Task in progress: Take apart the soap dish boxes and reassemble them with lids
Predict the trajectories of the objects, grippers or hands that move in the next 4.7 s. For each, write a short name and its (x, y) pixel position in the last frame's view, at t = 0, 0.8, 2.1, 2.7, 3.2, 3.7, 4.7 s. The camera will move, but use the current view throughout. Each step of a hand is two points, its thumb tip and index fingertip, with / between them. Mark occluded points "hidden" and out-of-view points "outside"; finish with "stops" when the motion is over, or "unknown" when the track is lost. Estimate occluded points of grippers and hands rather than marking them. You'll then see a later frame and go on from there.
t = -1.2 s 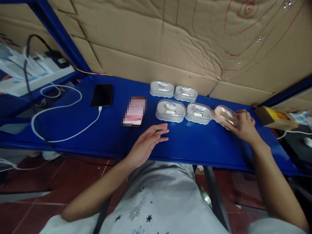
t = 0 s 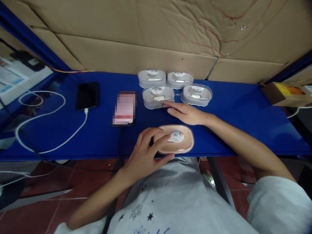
peach slotted soap dish insert: (174, 140) (174, 139) (174, 146) (166, 138) (182, 123) (176, 118) (178, 131)
clear oval lid with sticker: (175, 138) (174, 137) (174, 116) (165, 111) stops
cream soap dish base: hidden hidden (173, 146) (164, 151) (170, 146) (169, 135) (154, 137)
grey slotted soap dish insert: (196, 96) (188, 93) (187, 96) stops
clear oval lid with sticker: (197, 92) (189, 90) stops
left hand: (171, 152)/(170, 138) (169, 151)/(170, 135) (170, 163)/(167, 131) (167, 151)/(154, 124) (168, 152)/(158, 126) (167, 147)/(170, 142) (156, 145)/(158, 134)
right hand: (168, 113)/(159, 105) (176, 103)/(164, 92) (176, 125)/(171, 111) (173, 157)/(168, 139) (188, 137)/(189, 130) (181, 133)/(182, 123) (183, 153)/(181, 137)

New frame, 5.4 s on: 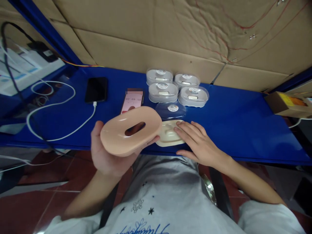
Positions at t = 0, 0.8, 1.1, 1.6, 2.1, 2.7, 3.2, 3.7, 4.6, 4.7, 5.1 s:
peach slotted soap dish insert: (132, 131) (166, 148) (189, 116) (175, 133) (175, 132) (167, 132) (161, 133) (147, 123) (151, 124) (155, 125) (170, 128)
clear oval lid with sticker: (171, 111) (171, 111) (171, 111) (171, 111) (171, 111) (171, 111) (171, 111) (171, 111) (186, 121) (187, 117) (174, 125)
cream soap dish base: (171, 133) (172, 125) (172, 134) (171, 134) (172, 133) (165, 132) (161, 133) (148, 123) (152, 125) (156, 126) (170, 129)
left hand: (102, 121)/(135, 113) (137, 131)/(162, 128) (165, 142)/(165, 130) (170, 151)/(156, 122) (167, 147)/(154, 116) (161, 149)/(154, 116) (156, 153)/(156, 122) (127, 118)/(141, 111) (126, 120)/(146, 113) (132, 121)/(151, 114) (157, 125)/(174, 119)
right hand: (176, 155)/(173, 129) (179, 157)/(171, 142) (192, 138)/(191, 121) (180, 153)/(177, 135) (179, 152)/(178, 134) (175, 150)/(174, 125) (171, 148)/(175, 119) (171, 140)/(175, 116) (185, 128)/(191, 117) (190, 127)/(193, 115) (178, 144)/(179, 119)

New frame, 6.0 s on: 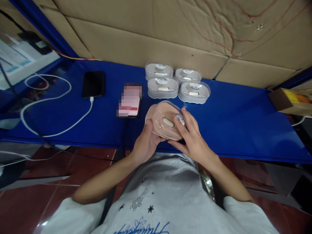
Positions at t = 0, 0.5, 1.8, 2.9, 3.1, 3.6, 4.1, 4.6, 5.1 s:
peach slotted soap dish insert: (166, 122) (168, 123) (216, 87) (214, 84) stops
clear oval lid with sticker: (170, 120) (171, 121) (217, 84) (216, 81) stops
grey slotted soap dish insert: (194, 94) (194, 94) (194, 94) (172, 133) (172, 133) (171, 130) (194, 109) stops
clear oval lid with sticker: (195, 90) (195, 90) (195, 90) (187, 109) (194, 97) (194, 94) stops
cream soap dish base: hidden hidden hidden (170, 133) (171, 134) (173, 135) (174, 136) (197, 135) (195, 136)
left hand: (150, 117)/(168, 112) (153, 119)/(166, 112) (168, 140)/(171, 131) (172, 147)/(164, 113) (171, 148)/(167, 116) (171, 145)/(162, 112) (170, 144)/(169, 129) (190, 136)/(186, 123) (164, 95)/(163, 79)
right hand: (170, 141)/(176, 118) (171, 144)/(175, 119) (215, 94)/(220, 82) (189, 121)/(187, 109) (196, 106)/(195, 97) (173, 150)/(163, 137) (194, 119)/(188, 113) (193, 118)/(189, 111) (183, 129)/(177, 120)

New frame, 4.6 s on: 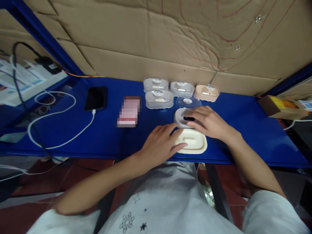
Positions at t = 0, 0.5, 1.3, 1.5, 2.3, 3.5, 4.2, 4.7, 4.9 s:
grey slotted soap dish insert: (159, 100) (160, 102) (157, 109) (155, 117) (155, 116) (158, 118) stops
cream soap dish base: hidden hidden hidden (155, 117) (153, 123) (152, 143) stops
left hand: (185, 143)/(182, 131) (161, 106)/(160, 91) (158, 99)/(154, 92) (158, 103)/(156, 95) unknown
right hand: (187, 126)/(184, 119) (179, 136)/(173, 128) (158, 126)/(156, 116) (157, 130)/(153, 125) (164, 119)/(157, 115) (164, 153)/(165, 153) (180, 147)/(185, 144) (195, 132)/(199, 144) (194, 130)/(198, 142)

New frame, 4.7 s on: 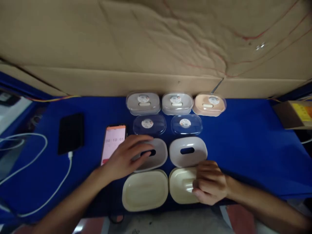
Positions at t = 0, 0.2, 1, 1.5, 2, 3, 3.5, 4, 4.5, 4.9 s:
cream soap dish base: (189, 185) (189, 185) (189, 185) (189, 185) (189, 185) (189, 185) (189, 185) (189, 185) (192, 179) (171, 171)
left hand: (146, 147)/(152, 144) (146, 147)/(153, 145) (139, 145)/(149, 144) (139, 149)/(148, 150) (140, 150)/(148, 150) (136, 146)/(144, 145) (136, 144)/(143, 140) (139, 141)/(146, 144) outside (166, 178)/(170, 167)
right hand: (196, 188)/(200, 193) (193, 181)/(199, 189) (199, 173)/(202, 183) (200, 159)/(199, 170) (203, 167)/(200, 175) (212, 154)/(205, 162) (210, 155)/(204, 163) (191, 195)/(195, 186) (195, 197)/(192, 193) (195, 186)/(187, 166)

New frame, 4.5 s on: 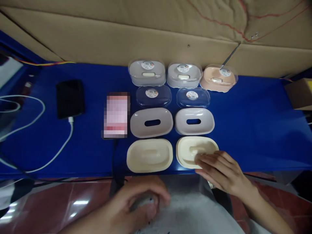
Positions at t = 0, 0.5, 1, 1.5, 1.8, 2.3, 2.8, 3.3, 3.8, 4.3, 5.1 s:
grey slotted soap dish insert: (195, 122) (195, 122) (210, 119) (179, 137) (178, 135) (178, 135) (179, 139) (178, 133) (173, 129) stops
clear oval lid with sticker: (193, 98) (193, 98) (193, 98) (193, 98) (193, 98) (193, 98) (192, 100) (190, 112) (177, 125) stops
cream soap dish base: (197, 152) (178, 138) (177, 144) (177, 138) (175, 135) (175, 135) (178, 140) (177, 133) (173, 129) stops
left hand: (139, 226)/(152, 215) (172, 143)/(176, 137) (167, 136)/(176, 137) (157, 131)/(178, 130) (164, 138)/(174, 123) (162, 139)/(175, 123) (160, 136)/(172, 128) (157, 126)/(175, 122) (151, 120)/(172, 119) stops
right hand: (199, 168)/(196, 164) (202, 152)/(194, 133) (209, 138)/(212, 128) (185, 155)/(179, 145) (185, 152)/(176, 142) (184, 152)/(171, 146) (194, 115)/(192, 96) (201, 124)/(199, 99) (182, 149)/(184, 122) (183, 144)/(183, 123) (183, 144)/(184, 124)

